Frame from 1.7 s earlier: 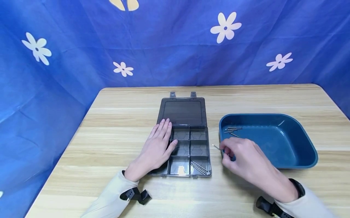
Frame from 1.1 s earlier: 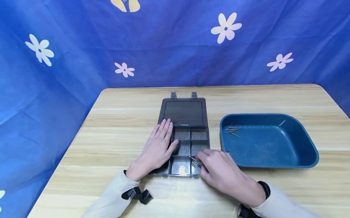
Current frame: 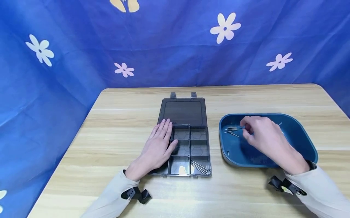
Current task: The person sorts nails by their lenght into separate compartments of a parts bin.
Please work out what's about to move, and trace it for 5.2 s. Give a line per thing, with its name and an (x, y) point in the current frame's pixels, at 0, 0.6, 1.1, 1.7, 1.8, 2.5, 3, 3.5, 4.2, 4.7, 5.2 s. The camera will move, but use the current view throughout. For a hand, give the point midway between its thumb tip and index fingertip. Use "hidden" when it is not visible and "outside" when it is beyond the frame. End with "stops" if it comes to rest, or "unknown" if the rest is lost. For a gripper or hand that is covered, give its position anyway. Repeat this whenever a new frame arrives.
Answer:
long silver nail: (234, 129) (234, 129) (232, 129) (235, 139) (234, 140) (234, 140) (233, 136) (224, 138) (207, 148) (202, 160) (199, 166)
right hand: (234, 128) (232, 129) (230, 135) (237, 144) (237, 144) (233, 144) (232, 143) (225, 147) (208, 153) (202, 165) (198, 163)

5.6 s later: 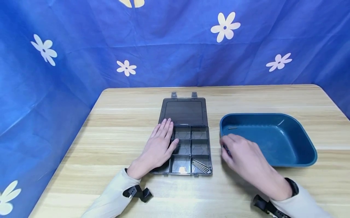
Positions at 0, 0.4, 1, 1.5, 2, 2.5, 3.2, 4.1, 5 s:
short silver nail: hidden hidden hidden (247, 148) (247, 146) (246, 143) (237, 137) (209, 140) (179, 154)
right hand: (214, 147) (233, 141) (235, 147) (236, 149) (237, 149) (237, 144) (228, 137) (201, 141) (173, 154)

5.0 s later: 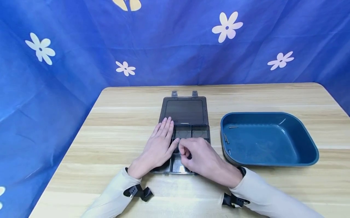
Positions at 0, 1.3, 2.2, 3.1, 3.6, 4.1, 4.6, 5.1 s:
short silver nail: hidden (230, 152) (237, 147) (241, 145) (239, 144) (237, 139) (235, 138) (220, 143)
right hand: (175, 156) (222, 149) (233, 149) (237, 148) (235, 147) (233, 143) (231, 141) (217, 144)

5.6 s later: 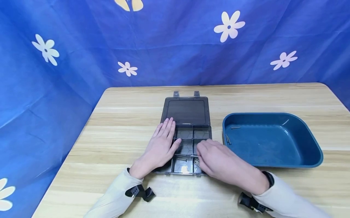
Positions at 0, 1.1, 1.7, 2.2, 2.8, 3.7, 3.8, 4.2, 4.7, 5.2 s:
short silver nail: (194, 156) (187, 167) stops
short silver nail: (236, 128) hidden hidden (234, 128) (236, 140) (236, 142) (236, 141) (235, 141) (233, 143) (234, 143)
right hand: (191, 157) (211, 134) (226, 131) (227, 133) (230, 142) (229, 144) stops

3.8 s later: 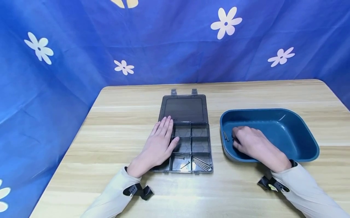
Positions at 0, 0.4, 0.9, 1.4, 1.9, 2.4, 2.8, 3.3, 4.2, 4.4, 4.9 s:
short silver nail: (234, 139) (233, 139) (231, 141) (232, 141) (233, 140) (232, 139) (231, 139) (230, 136) (202, 147) (195, 150) (182, 157)

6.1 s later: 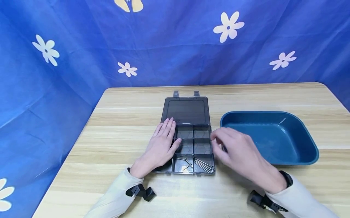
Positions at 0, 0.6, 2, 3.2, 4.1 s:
short silver nail: (227, 138) (227, 138) (229, 140) (239, 135) (223, 135)
right hand: (204, 141) (222, 137) (223, 142) (232, 137) (218, 138)

